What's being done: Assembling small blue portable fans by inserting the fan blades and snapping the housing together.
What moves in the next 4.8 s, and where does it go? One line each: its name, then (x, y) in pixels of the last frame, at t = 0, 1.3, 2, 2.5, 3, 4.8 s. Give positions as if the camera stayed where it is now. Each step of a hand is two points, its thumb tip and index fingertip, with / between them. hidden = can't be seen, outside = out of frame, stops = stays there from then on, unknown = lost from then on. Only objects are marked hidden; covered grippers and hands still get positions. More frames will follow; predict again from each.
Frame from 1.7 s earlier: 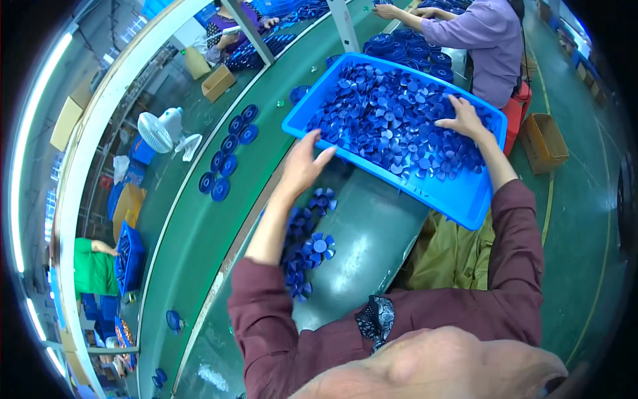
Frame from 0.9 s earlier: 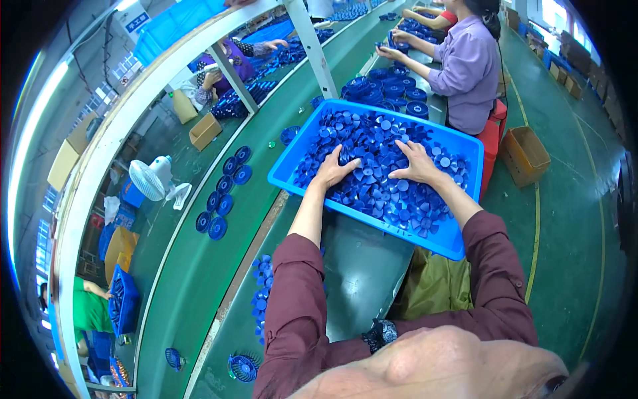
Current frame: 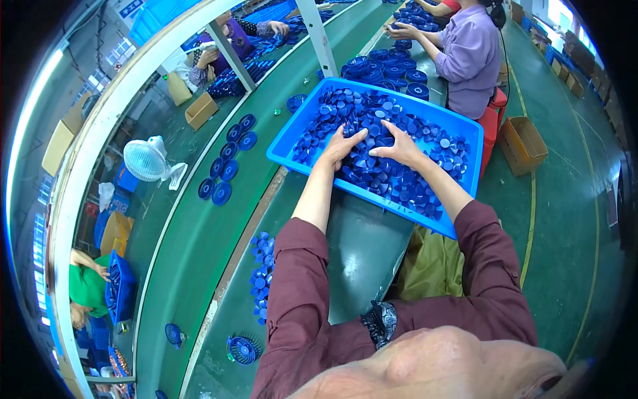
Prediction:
bunch of blue fan blades: (367, 145) (274, 221) (282, 262) stops
left hand: (366, 132)/(351, 126) (272, 219)/(254, 203) (353, 325)/(344, 305) (344, 306)/(337, 297) (346, 301)/(337, 294) (334, 379)/(328, 367)
right hand: (372, 155)/(384, 121) (286, 237)/(280, 190) (298, 240)/(289, 221) (272, 189)/(267, 171) (264, 182)/(262, 181) (345, 320)/(338, 318)

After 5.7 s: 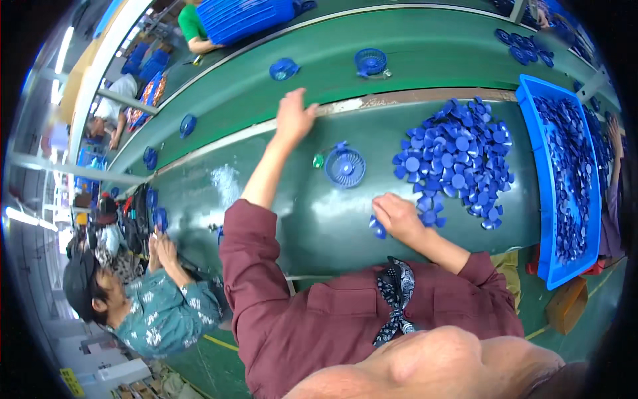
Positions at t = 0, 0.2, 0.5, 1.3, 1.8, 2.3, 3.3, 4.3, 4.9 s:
blue fan housing with circuit board: (284, 69) (289, 69) (284, 69) (286, 149) stops
blue fan housing with circuit board: (370, 62) (370, 62) (370, 62) (370, 62) (399, 59) (363, 110) (387, 170) (395, 172) (384, 162)
blue fan blade: (380, 225) (374, 228) (366, 226) (370, 230) (369, 231) (376, 226) (382, 224) (385, 179) (387, 167)
left hand: (314, 107)/(302, 89) (295, 78)/(277, 67) (288, 69)/(267, 63) (341, 72)/(331, 57) (385, 54)/(377, 56) (320, 106)/(329, 111) (374, 167)/(377, 160) (360, 164)/(374, 172) (374, 168)/(380, 165)
right hand: (377, 210)/(378, 207) (371, 221)/(375, 218) (364, 220)/(366, 215) (368, 222)/(371, 219) (364, 220)/(366, 216) (370, 219)/(373, 213) (385, 232)/(385, 223) (385, 196)/(391, 175) (392, 182)/(393, 164)

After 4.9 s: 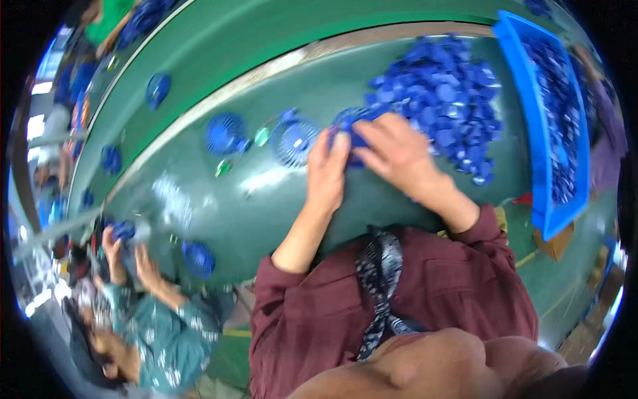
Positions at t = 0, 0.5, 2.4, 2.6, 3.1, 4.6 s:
blue fan housing with circuit board: (353, 135) (338, 136) hidden hidden hidden (450, 0)
blue fan housing with circuit board: (158, 90) (158, 90) (158, 90) (158, 90) hidden (248, 37)
blue fan blade: (354, 135) (336, 136) hidden hidden hidden (450, 0)
left hand: (338, 137)/(343, 129) (337, 140)/(333, 130) outside outside outside (240, 60)/(242, 51)
right hand: (364, 152)/(362, 130) (347, 158)/(344, 132) (365, 30)/(370, 26) (369, 30)/(372, 29) (370, 30)/(371, 29) (392, 53)/(393, 53)

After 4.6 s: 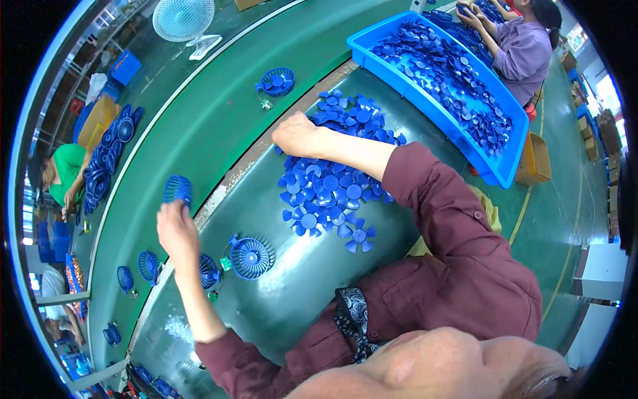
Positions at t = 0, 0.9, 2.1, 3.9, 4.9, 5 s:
blue fan housing with circuit board: (177, 192) (294, 277) (302, 278) (311, 206) (267, 90) (267, 90)
blue fan housing with circuit board: (124, 278) (124, 278) (124, 278) (124, 278) (146, 232) (145, 227)
blue fan blade: (282, 148) (302, 268) (301, 276) (311, 206) (267, 90) (267, 90)
left hand: (182, 211)/(179, 203) (304, 282)/(294, 273) (276, 272)/(263, 262) (291, 247)/(282, 238) (161, 232)/(149, 226) (157, 226)/(148, 219)
right hand: (288, 141)/(290, 140) (309, 277)/(302, 260) (305, 264)/(299, 248) (304, 249)/(285, 238) (301, 235)/(295, 225) (311, 265)/(300, 254)

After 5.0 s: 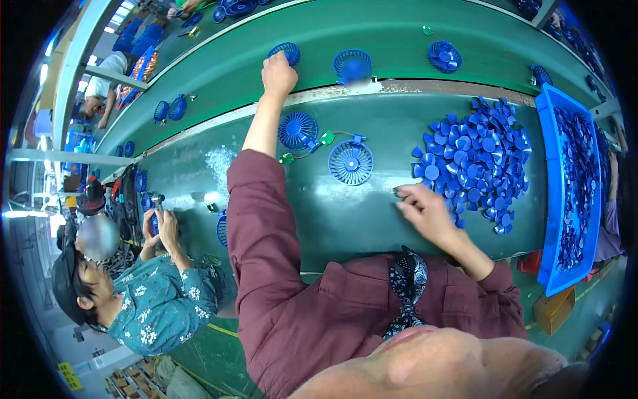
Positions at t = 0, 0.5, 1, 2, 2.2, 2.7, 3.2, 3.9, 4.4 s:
blue fan housing with circuit board: (351, 163) (351, 163) (351, 163) (351, 163) (351, 163) (351, 163) (351, 163) (351, 163) (356, 193)
blue fan housing with circuit board: (284, 55) (293, 107) (296, 153) stops
blue fan housing with circuit board: (352, 66) (352, 66) (352, 66) (328, 79) (333, 128) (411, 169) (412, 189) (416, 88) (504, 44)
blue fan blade: hidden hidden (421, 167) (418, 185) (426, 198) (453, 196) (415, 193) (421, 94) hidden
left hand: (286, 66)/(282, 55) (294, 121)/(295, 117) (330, 102)/(318, 91) (331, 69)/(344, 76) (338, 126)/(349, 126) (406, 167)/(418, 170) (416, 190)/(413, 179) (358, 167)/(349, 147) (356, 191)/(369, 184)
right hand: (402, 205)/(402, 189) (370, 204)/(363, 189) (429, 183)/(427, 172) (417, 196)/(426, 177) (421, 211)/(432, 191) (449, 209)/(463, 193) (418, 209)/(423, 188) (432, 110)/(436, 106) (485, 154)/(488, 138)

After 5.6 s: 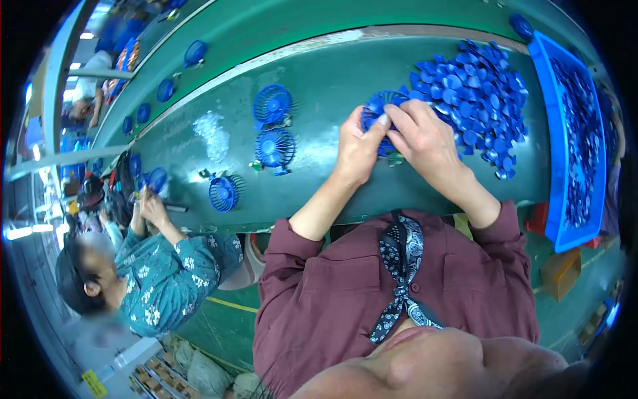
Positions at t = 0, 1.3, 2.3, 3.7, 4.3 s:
blue fan housing with circuit board: (386, 120) outside stops
blue fan housing with circuit board: (195, 53) (195, 53) (252, 42) (329, 95) (386, 126)
blue fan blade: (384, 118) outside stops
blue fan blade: hidden hidden (474, 109) (427, 124) (384, 117)
left hand: (386, 116)/(386, 109) (325, 93)/(312, 78) (269, 61)/(274, 55) (323, 77)/(345, 82) (389, 121)/(386, 111)
right hand: (394, 133)/(394, 111) (472, 118)/(477, 104) (471, 115)/(477, 100) (429, 139)/(435, 113) (398, 139)/(400, 117)

